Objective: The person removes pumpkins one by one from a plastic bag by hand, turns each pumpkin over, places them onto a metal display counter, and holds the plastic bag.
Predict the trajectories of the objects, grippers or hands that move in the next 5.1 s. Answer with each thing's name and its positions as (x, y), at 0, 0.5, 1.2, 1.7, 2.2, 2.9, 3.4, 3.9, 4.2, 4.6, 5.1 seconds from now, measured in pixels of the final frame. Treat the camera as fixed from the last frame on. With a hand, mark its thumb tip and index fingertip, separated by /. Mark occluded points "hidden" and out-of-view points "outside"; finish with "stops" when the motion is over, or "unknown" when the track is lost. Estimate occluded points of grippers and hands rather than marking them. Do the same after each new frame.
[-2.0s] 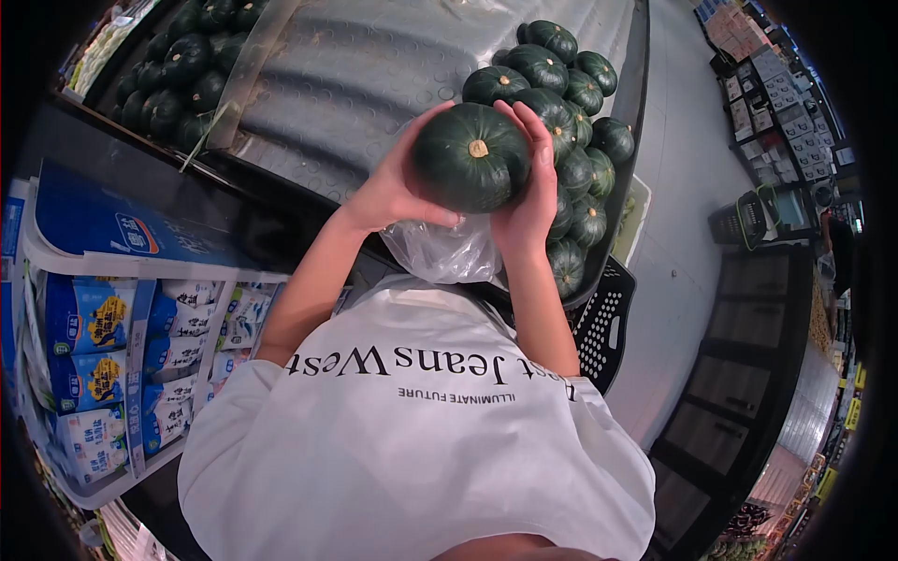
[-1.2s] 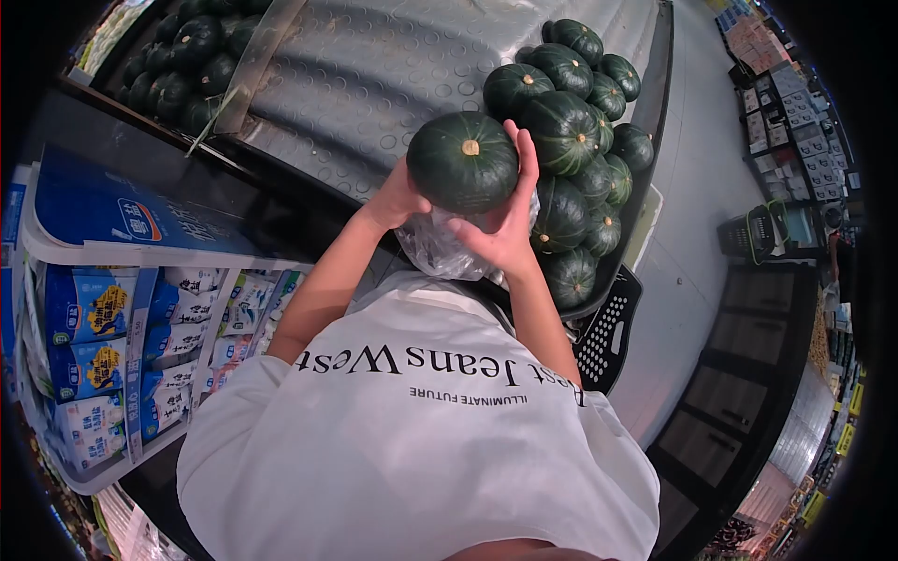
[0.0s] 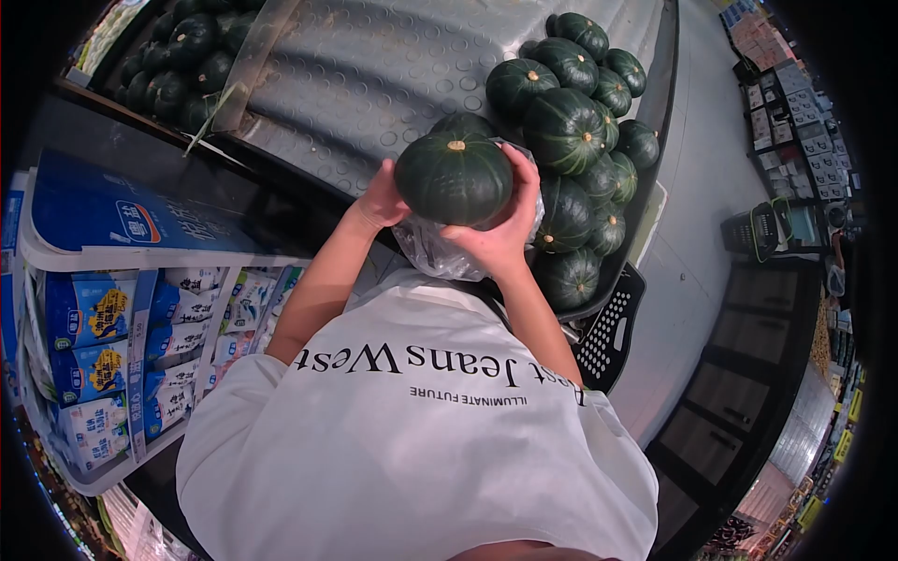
dark green pumpkin: (453, 177) (456, 179) (458, 180) (459, 180) (465, 184) (478, 177) (457, 183) (466, 184) (456, 167) stops
left hand: (379, 157)/(437, 159) (373, 175)/(442, 152) (379, 176)/(445, 150) (387, 191)/(447, 142) (422, 244)/(467, 150) (424, 231)/(460, 145) (403, 213)/(458, 152) (396, 197)/(463, 157) (386, 139)/(456, 138) (393, 141)/(459, 144) (398, 150)/(458, 144)
right hand: (433, 236)/(505, 145) (445, 230)/(506, 144) (450, 231)/(507, 144) (465, 228)/(517, 145) (448, 244)/(519, 140) (444, 242)/(537, 142) (426, 234)/(522, 155) (461, 222)/(526, 145) (467, 221)/(515, 141) (472, 214)/(517, 141) (454, 212)/(514, 143)

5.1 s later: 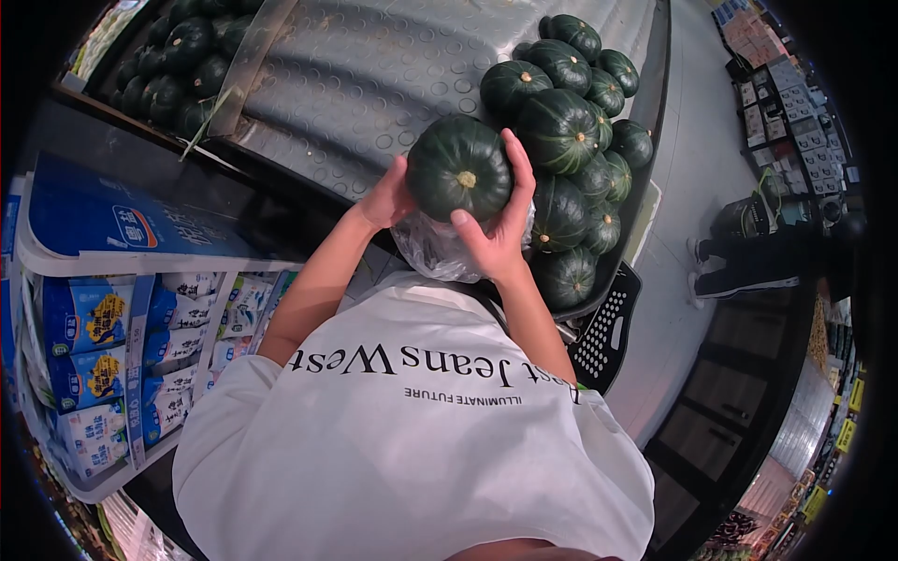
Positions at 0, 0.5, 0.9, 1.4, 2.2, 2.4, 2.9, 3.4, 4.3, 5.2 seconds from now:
dark green pumpkin: (459, 170) (462, 192) (480, 192) (475, 191) (447, 193) (445, 185) (447, 184) (461, 185) (486, 179) (547, 228)
clear plastic bag: (442, 244) (435, 250) (441, 240) (445, 243) (445, 243) (443, 243) (440, 245) (438, 247) (440, 240) (476, 163)
left hand: (394, 152)/(454, 145) (427, 191)/(460, 168) (417, 185)/(446, 154) (440, 205)/(460, 160) (366, 193)/(455, 176) (361, 188)/(453, 171) (369, 183)/(449, 167) (419, 189)/(457, 158) (448, 202)/(464, 159) (528, 291)/(505, 181)
right hand: (451, 213)/(509, 143) (448, 240)/(511, 174) (503, 238)/(541, 166) (508, 238)/(542, 140) (450, 229)/(486, 163) (448, 224)/(497, 155) (448, 214)/(505, 153) (465, 212)/(529, 155) (483, 221)/(548, 143) (609, 274)/(600, 181)

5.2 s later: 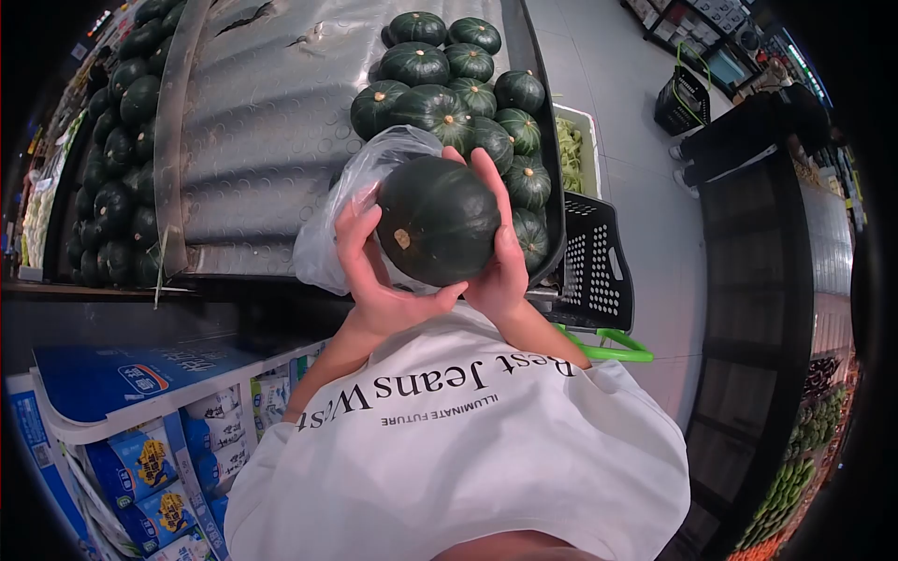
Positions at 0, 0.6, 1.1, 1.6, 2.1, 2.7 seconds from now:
dark green pumpkin: (438, 220) (472, 176) (520, 67) (518, 78) (510, 80) (508, 86)
clear plastic bag: (351, 203) (351, 153) (451, 7) (465, 27) stops
left hand: (461, 281)/(376, 205) (468, 246)/(424, 151) (512, 90)/(527, 27) (509, 96)/(522, 49) (509, 82)/(509, 40) (497, 94)/(510, 53)
right hand: (505, 229)/(472, 150) (544, 183)/(516, 130) (539, 52)/(535, 53) (539, 64)/(534, 67) (547, 73)/(533, 65) (535, 78)/(536, 69)

